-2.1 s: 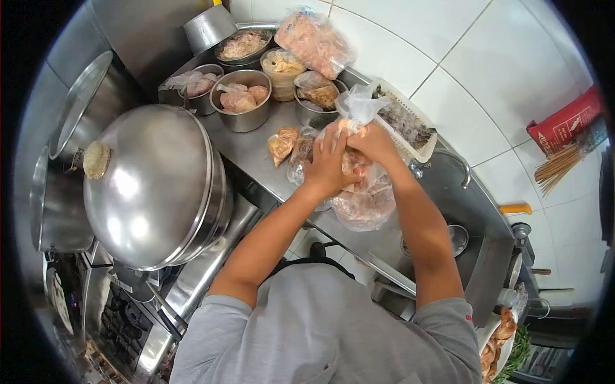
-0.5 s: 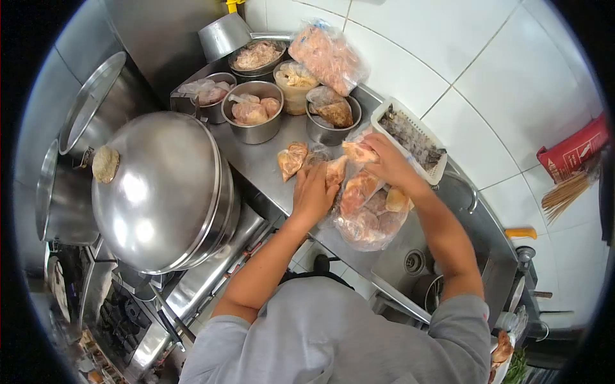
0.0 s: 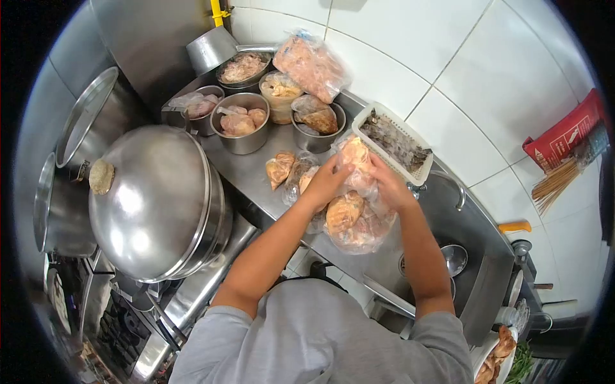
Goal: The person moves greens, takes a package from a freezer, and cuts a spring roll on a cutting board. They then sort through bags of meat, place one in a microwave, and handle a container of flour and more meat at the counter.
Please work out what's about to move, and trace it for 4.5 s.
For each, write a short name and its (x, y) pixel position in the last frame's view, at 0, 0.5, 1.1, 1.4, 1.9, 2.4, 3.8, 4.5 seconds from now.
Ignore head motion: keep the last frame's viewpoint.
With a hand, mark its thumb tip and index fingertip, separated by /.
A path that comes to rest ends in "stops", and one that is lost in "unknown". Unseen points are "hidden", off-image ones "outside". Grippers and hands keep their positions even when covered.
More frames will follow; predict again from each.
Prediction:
small knotted bag of chicken: (280, 169) (280, 169) (280, 169) (280, 169) (280, 169) (280, 169) (299, 194) (299, 200)
small bag of chicken: (355, 156) (393, 177) (360, 154) (354, 145) (357, 164) (364, 179) (350, 177) (350, 177)
small bag of chicken with blue mark: (384, 204) (384, 204) (384, 204) (384, 204) (389, 194) (410, 198) (378, 191) (378, 191)
left hand: (352, 163)/(354, 156) (347, 168)/(342, 146) (361, 170)/(353, 144) (356, 162)/(346, 141) (354, 166)/(354, 162) (361, 188)/(353, 162) (300, 203)/(294, 183) (298, 216)/(288, 180)
right hand: (369, 161)/(359, 151) (418, 162)/(401, 153) (360, 156)/(362, 141) (359, 150)/(361, 136) (394, 199)/(398, 182) (411, 199)/(406, 187) (296, 202)/(302, 185) (305, 198)/(305, 178)

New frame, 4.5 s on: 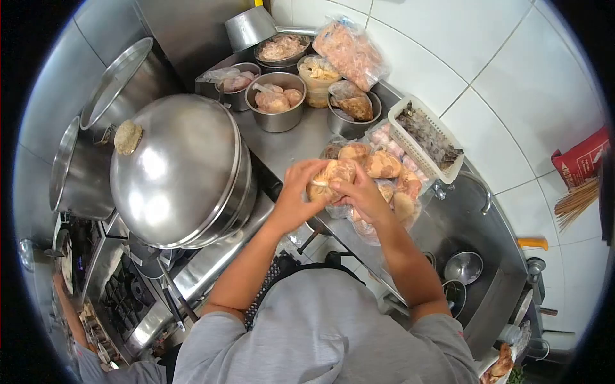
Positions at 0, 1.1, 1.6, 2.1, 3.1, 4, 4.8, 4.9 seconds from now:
small knotted bag of chicken: (330, 180) (319, 183) (301, 158) (293, 163) stops
small bag of chicken: (382, 165) (382, 165) (382, 165) (382, 165) hidden (378, 153) (290, 213) (292, 217)
small bag of chicken: (354, 153) (354, 153) (344, 158) (358, 122) (355, 146) stops
small bag of chicken with blue mark: (409, 182) (409, 182) hidden hidden (397, 148) hidden (407, 185) (410, 186)
clear plastic bag: hidden hidden hidden hidden (374, 151) (353, 148) (363, 172) (364, 173)
left hand: (327, 196)/(322, 158) (320, 195)/(318, 172) (303, 165)/(291, 154) (336, 155)/(325, 135) (383, 171)/(370, 144) (383, 160)/(378, 145) (290, 218)/(290, 202) (292, 220)/(294, 205)
right hand: (337, 178)/(338, 160) (320, 182)/(327, 166) (350, 164)/(340, 141) (351, 118)/(352, 106) (406, 125)/(393, 127) (413, 155)/(405, 141) (401, 198)/(415, 177) (409, 195)/(418, 177)

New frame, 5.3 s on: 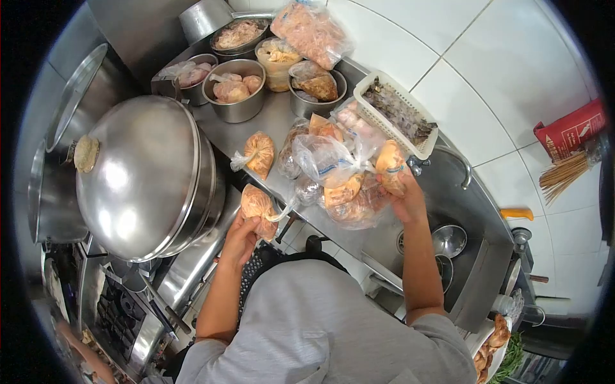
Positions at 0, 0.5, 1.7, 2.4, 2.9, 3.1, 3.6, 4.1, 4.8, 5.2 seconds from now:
small bag of chicken: (258, 210) (262, 213) (225, 73) (215, 82) stops
small bag of chicken: (342, 189) (342, 189) (342, 189) (336, 188) (300, 83) (245, 60) stops
small bag of chicken: (324, 128) (324, 128) (324, 128) (326, 130) (236, 71) (234, 89) stops
small bag of chicken with blue mark: (391, 167) (306, 141) (285, 49) (243, 75) hidden hidden hidden hidden hidden hidden
clear plastic bag: (329, 156) (255, 152) hidden (235, 182) (235, 182) (235, 182) (234, 188) (284, 231) hidden hidden
left hand: (257, 216)/(257, 197) (254, 216)/(255, 200) (223, 75)/(214, 70) (328, 149)/(337, 126) (238, 67)/(221, 62) (228, 95)/(223, 90) (257, 190)/(236, 176) (287, 242)/(285, 239) (255, 148)/(241, 144) (247, 137)/(248, 138)
right hand: (401, 169)/(393, 155) (306, 153)/(305, 133) (280, 46)/(287, 32) (340, 203)/(328, 171) (302, 67)/(301, 60) (245, 41)/(245, 47) (259, 149)/(258, 143) (249, 169)/(244, 155) (421, 154)/(434, 143) (409, 167)/(426, 152)

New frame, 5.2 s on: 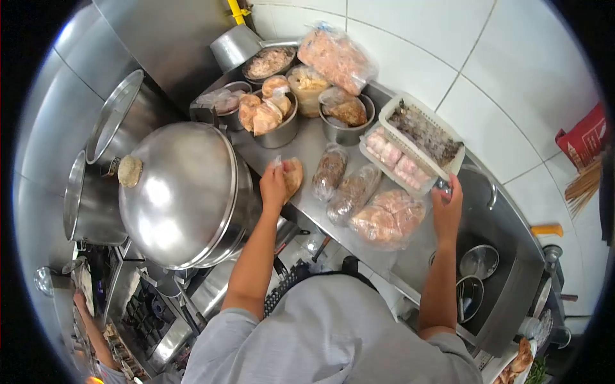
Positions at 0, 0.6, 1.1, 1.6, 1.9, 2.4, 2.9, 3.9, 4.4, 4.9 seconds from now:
small knotted bag of chicken: (290, 177) (305, 212) (306, 249) (301, 218) (305, 231) (302, 237) (300, 245) (300, 242) (294, 201) (317, 229)
small bag of chicken: (276, 86) (276, 86) (269, 88) (274, 78) (261, 89) (261, 89) hidden hidden hidden hidden
small bag of chicken: (267, 117) (267, 117) (267, 117) (267, 117) (259, 117) (297, 88) (260, 113) stops
small bag of chicken with blue mark: hidden hidden hidden hidden hidden hidden hidden (308, 119) (306, 165) (288, 226)
left hand: (281, 162)/(283, 163) (262, 188)/(274, 188) (265, 223)/(296, 218) (281, 199)/(292, 191) (284, 215)/(293, 207) (292, 227)/(298, 215) (291, 235)/(292, 224) (287, 230)/(297, 222) (270, 187)/(290, 177) (261, 215)/(306, 204)
right hand: (434, 189)/(451, 173) (321, 201)/(322, 183) (270, 94)/(271, 76) (271, 79)/(281, 65) (252, 128)/(258, 102) (298, 88)/(304, 77) (251, 84)/(247, 73) (318, 109)/(298, 112) (304, 182)/(319, 162) (435, 175)/(448, 165)

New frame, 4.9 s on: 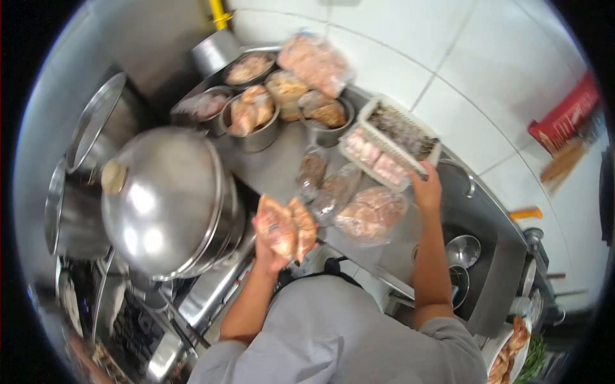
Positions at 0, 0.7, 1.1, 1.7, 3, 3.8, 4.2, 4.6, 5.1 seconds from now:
small knotted bag of chicken: (303, 228) (289, 241) (279, 241) (281, 224) (283, 186) (278, 189) (256, 181) (280, 187) (361, 169)
small bag of chicken with blue mark: (276, 227) (266, 247) (260, 248) (254, 224) (256, 184) (252, 187) (239, 195) (257, 184) (333, 156)
white basket of shrimp: (401, 132) (304, 148) (273, 157) (312, 160) (299, 146) stops
clear pack of pale pink rolls: (362, 147) (362, 147) (362, 147) (362, 147) (370, 136) (374, 126) (335, 117) (349, 132) (418, 126)
left hand: (250, 216)/(293, 204) (251, 246)/(263, 225) (251, 244)/(257, 228) (238, 218)/(252, 197) (239, 172)/(260, 163) (235, 177)/(257, 166) (229, 179)/(268, 166) (238, 169)/(259, 157) (316, 137)/(340, 131)
right hand: (414, 170)/(426, 160) (352, 160)/(353, 155) (306, 154)/(307, 146) (347, 183)/(353, 173) (387, 124)/(387, 133) (388, 114)/(372, 109) (337, 103)/(327, 105) (345, 117)/(336, 124) (423, 106)/(412, 114)

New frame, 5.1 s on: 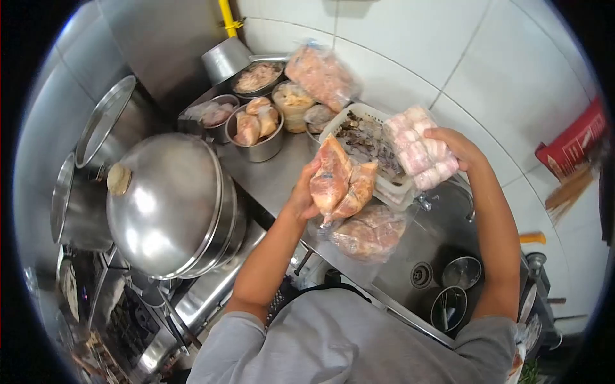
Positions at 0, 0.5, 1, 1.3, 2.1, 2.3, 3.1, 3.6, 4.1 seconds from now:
small knotted bag of chicken: (357, 190) (355, 202) (368, 257) (383, 359) outside outside hidden outside hidden
small bag of chicken with blue mark: (330, 176) (331, 191) (350, 235) (386, 346) outside outside hidden outside hidden
clear pack of pale pink rolls: (421, 147) (472, 198) (433, 356) outside outside outside hidden hidden hidden
left hand: (313, 156)/(339, 150) (319, 175)/(337, 169) (342, 220)/(365, 224) (392, 344)/(401, 340) outside outside unknown
right hand: (426, 127)/(416, 134) (491, 196)/(475, 180) (445, 371)/(444, 353) outside outside outside unknown

